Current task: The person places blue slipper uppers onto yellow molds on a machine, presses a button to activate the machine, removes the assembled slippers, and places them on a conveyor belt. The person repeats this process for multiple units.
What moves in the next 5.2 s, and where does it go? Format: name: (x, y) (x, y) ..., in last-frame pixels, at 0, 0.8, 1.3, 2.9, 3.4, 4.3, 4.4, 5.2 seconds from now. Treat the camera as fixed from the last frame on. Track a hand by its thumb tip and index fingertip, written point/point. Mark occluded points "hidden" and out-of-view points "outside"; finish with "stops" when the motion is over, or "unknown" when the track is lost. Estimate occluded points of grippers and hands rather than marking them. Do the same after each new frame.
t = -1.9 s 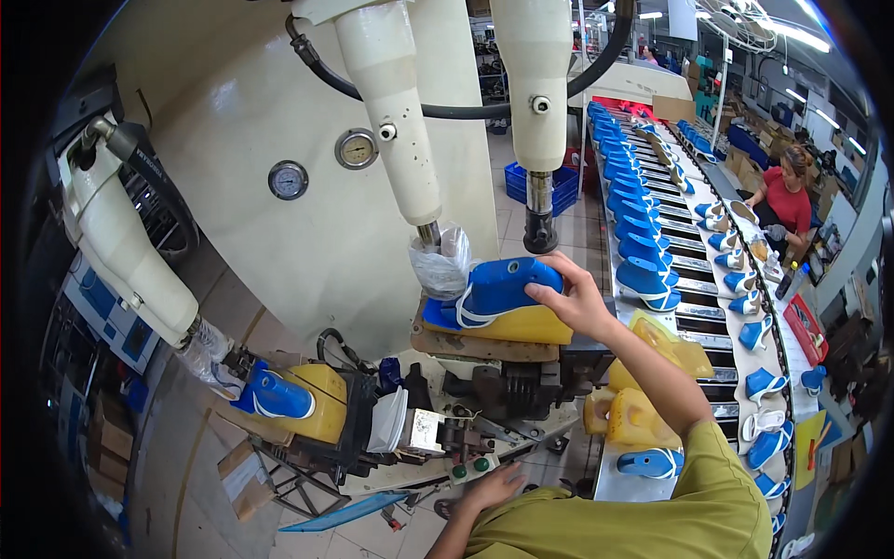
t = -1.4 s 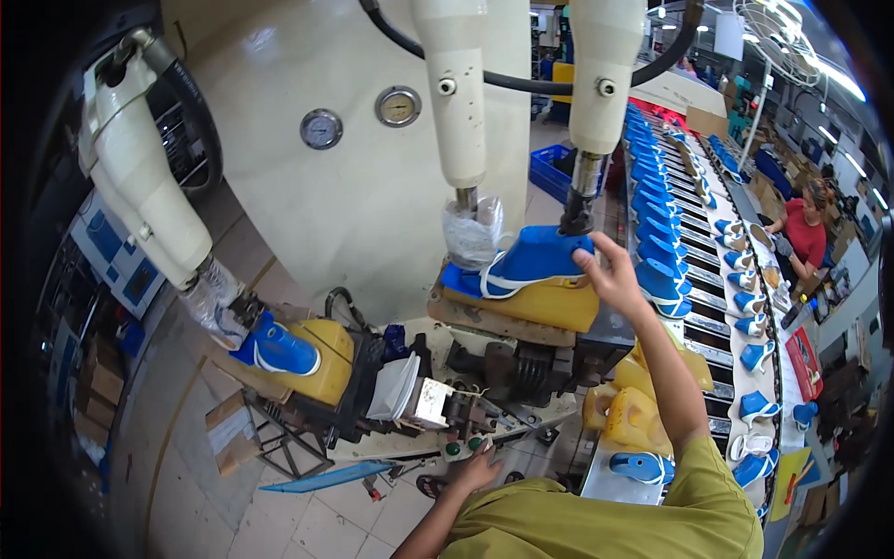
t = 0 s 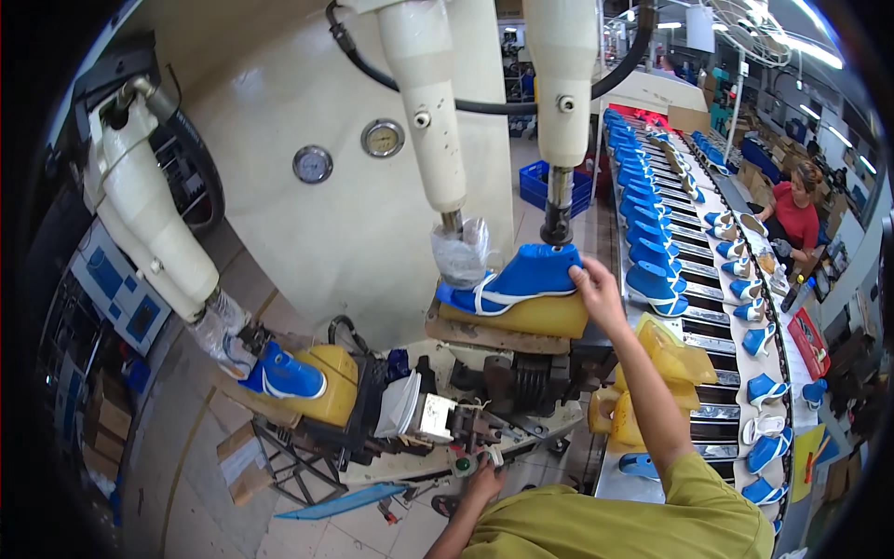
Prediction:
white strappy sandal on blue last: (289, 376) (289, 376) (289, 376) (377, 502) (562, 486) (698, 524) (698, 524) (738, 558)
dark blue plastic toe cover: (256, 373) (256, 373) (256, 373) (340, 389) (635, 529) hidden hidden (630, 531)
left hand: (506, 471)/(492, 458) (515, 481)/(507, 465) (464, 462)/(469, 446) (370, 453)/(417, 478) (586, 446)/(614, 475) (669, 536)/(682, 507) (672, 534)/(684, 507) (608, 471)/(616, 454)
right hand: (571, 271)/(571, 262) (581, 253)/(578, 243) (596, 323)/(586, 318) (386, 402)/(381, 388) (653, 526)/(657, 526) (682, 547)/(678, 520) (680, 545)/(675, 521) (729, 547)/outside

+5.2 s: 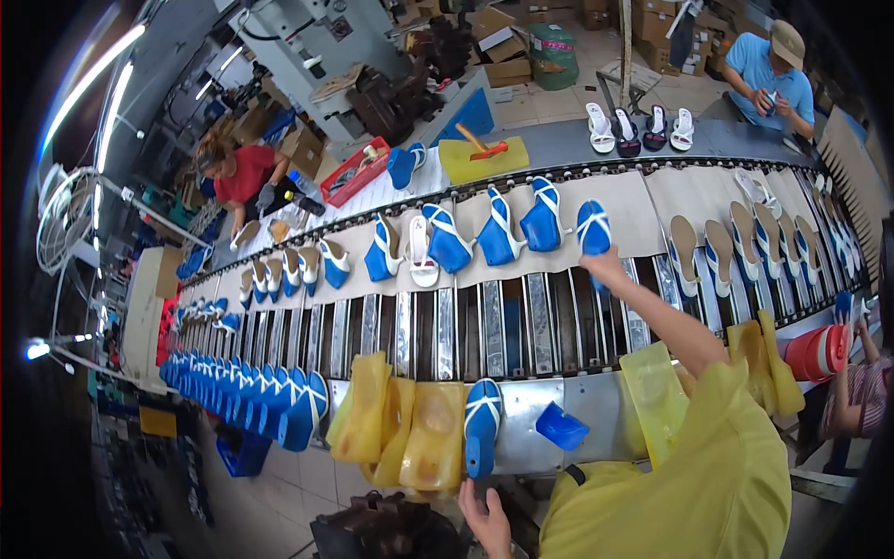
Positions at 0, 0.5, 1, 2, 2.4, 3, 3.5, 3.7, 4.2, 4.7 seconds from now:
white strappy sandal on blue last: (595, 238) (580, 221) stops
white strappy sandal on blue last: (482, 425) (482, 425) (480, 427) (485, 529) outside hidden hidden hidden hidden hidden
dark blue plastic toe cover: (562, 426) (562, 426) (562, 426) (402, 503) outside hidden hidden hidden hidden hidden
left hand: (491, 492)/(473, 482) (487, 472)/(468, 461) (480, 423)/(466, 426) (467, 526)/(467, 502) outside outside outside outside outside outside
right hand: (580, 260)/(602, 246) (624, 228)/(634, 213) (579, 414)/(562, 391) (419, 468)/(395, 467) outside unknown

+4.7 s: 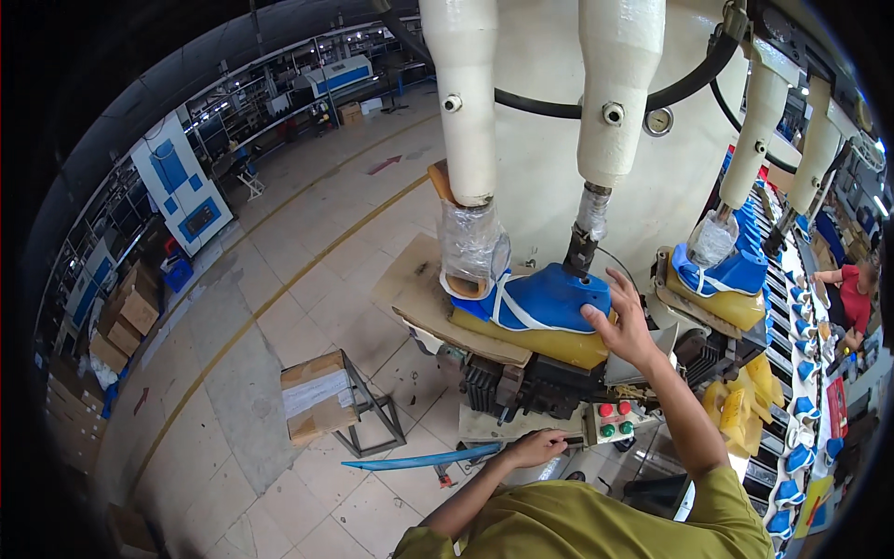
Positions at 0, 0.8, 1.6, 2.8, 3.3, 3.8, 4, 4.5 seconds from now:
white strappy sandal on blue last: (728, 274) (728, 274) (728, 274) (755, 351) (739, 429) (724, 467) (750, 466) (760, 481)
white strappy sandal on blue last: (548, 299) (552, 297) (577, 287) (577, 287) (577, 287) hidden hidden hidden
dark blue plastic toe cover: (683, 263) (683, 263) (683, 263) (745, 290) (816, 395) (709, 490) (712, 499) (712, 499)
dark blue plastic toe cover: (474, 302) (479, 297) (495, 287) (495, 287) hidden hidden hidden hidden
left hand: (564, 447)/(567, 434) (587, 454)/(605, 432) (610, 472)/(618, 459) (745, 330)/(761, 343) (736, 404)/(750, 432) (727, 441)/(724, 464) (749, 449)/(741, 466) (760, 464)/(747, 485)
right hand: (587, 310)/(591, 290) (594, 307)/(598, 292) (747, 344)/(746, 330) (769, 396)/(774, 386) (821, 401)/(822, 402) (722, 485)/(725, 487) (739, 496)/(740, 491) (741, 498)/(734, 498)

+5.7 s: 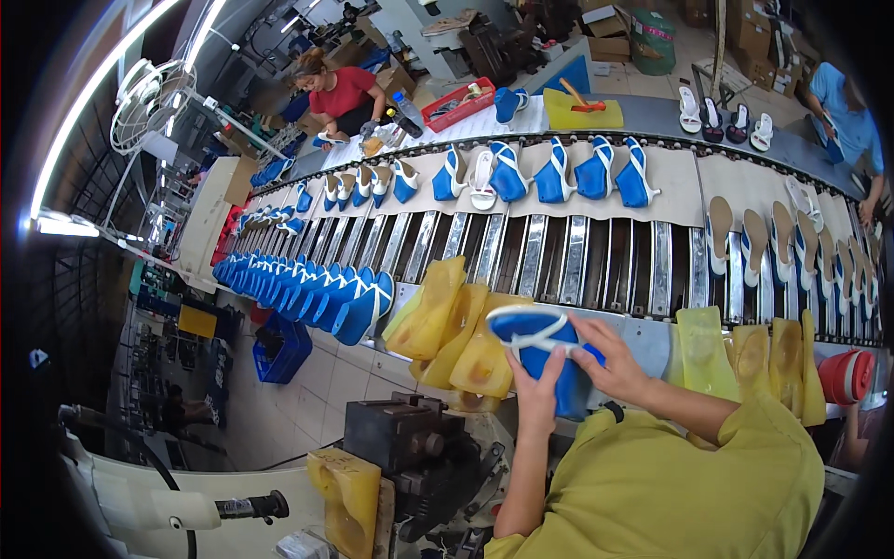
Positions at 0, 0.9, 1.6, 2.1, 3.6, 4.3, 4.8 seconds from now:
white strappy sandal on blue last: (545, 352) (669, 189) (661, 171) (661, 171) (661, 171) (661, 171) hidden
white strappy sandal on blue last: (718, 232) (718, 232) (725, 246) (609, 324) (517, 494) (318, 527) (315, 509)
dark blue plastic toe cover: (592, 356) (592, 356) (592, 356) hidden (438, 467) outside outside
left hand: (559, 351)/(527, 330) (612, 323)/(599, 308) (571, 364)/(567, 358) (564, 309)/(594, 304) (486, 505)/(512, 451) (402, 535)/(393, 523) outside
right hand: (571, 361)/(573, 316) (653, 221)/(688, 196) (722, 233)/(744, 215) (623, 282)/(615, 268) (479, 458)/(424, 408) (337, 513)/(300, 512) (320, 500)/(297, 492)

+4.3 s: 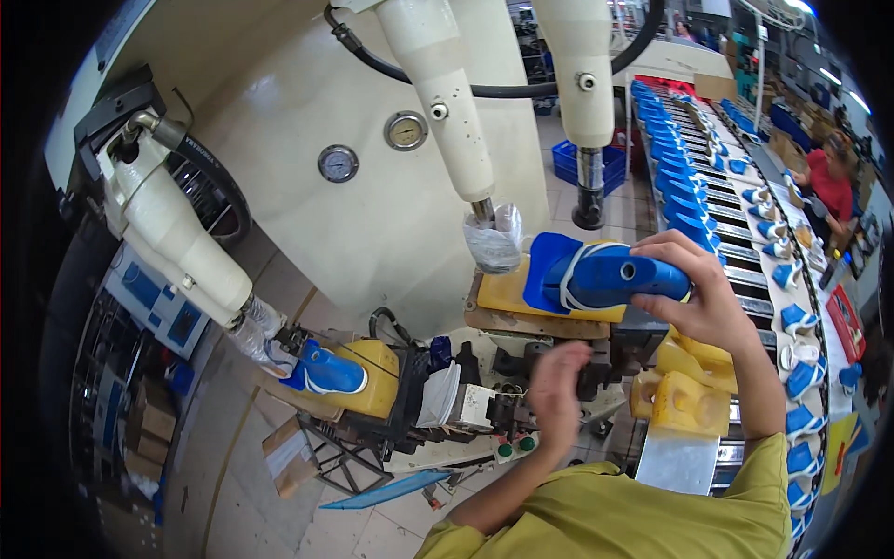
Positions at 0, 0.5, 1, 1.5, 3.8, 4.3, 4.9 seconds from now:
white strappy sandal on blue last: (617, 277) (587, 255) (559, 263) (566, 263) hidden (557, 248) (568, 262)
dark blue plastic toe cover: (546, 270) (531, 260) (492, 282) (495, 282) hidden (488, 282) (495, 282)
left hand: (569, 356)/(575, 342) (453, 267)/(454, 261) (471, 267)/(480, 264) (481, 260)/(491, 259) (707, 198)/(699, 197) (570, 450)/(580, 454) (536, 463)/(533, 448)
right hand: (644, 303)/(639, 258) (611, 266)/(611, 236) (591, 263)/(586, 248) (610, 250)/(606, 237) unknown

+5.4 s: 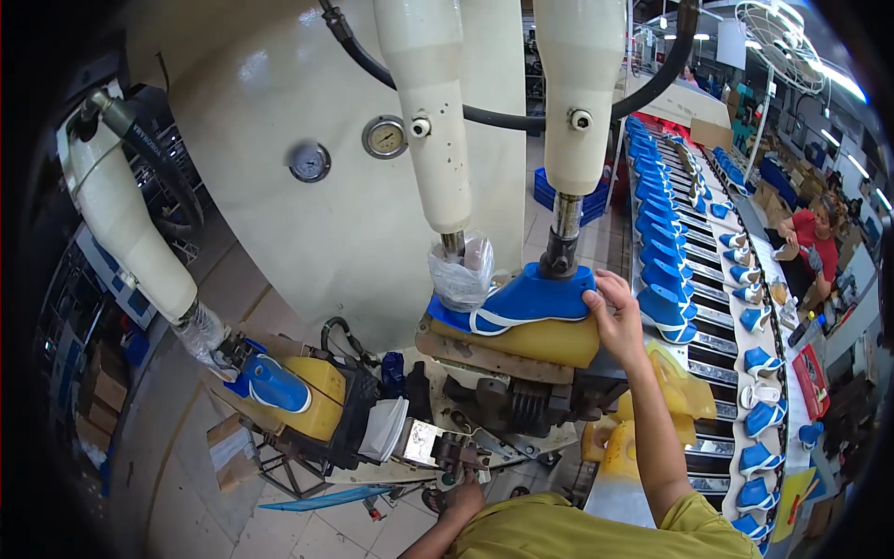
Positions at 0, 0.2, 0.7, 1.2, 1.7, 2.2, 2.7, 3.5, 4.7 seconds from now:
white strappy sandal on blue last: (277, 384) (277, 384) (277, 384) (251, 384) (251, 467) (421, 535) (574, 518) (630, 537) outside
dark blue plastic toe cover: (447, 312) (445, 306) (461, 298) (461, 298) (461, 298) (461, 298) (461, 298) (461, 298) hidden
dark blue plastic toe cover: (242, 376) (242, 376) (242, 376) (226, 382) (229, 411) (583, 500) (600, 530) hidden (613, 540)
left hand: (481, 492)/(475, 478) (502, 488)/(499, 480) (322, 449)/(315, 437) (351, 431)/(333, 418) (262, 440)/(304, 445) (424, 491)/(465, 531) (597, 490)/(612, 505) (672, 505)/(672, 495) (572, 488)/(573, 478)
right hand: (585, 293)/(586, 279) (590, 283)/(590, 269) (487, 419)/(483, 395) (285, 387)/(292, 367) (257, 505)/(249, 485) (641, 527)/(639, 526) (623, 535)/(627, 539) outside/(628, 529) (716, 558)/outside

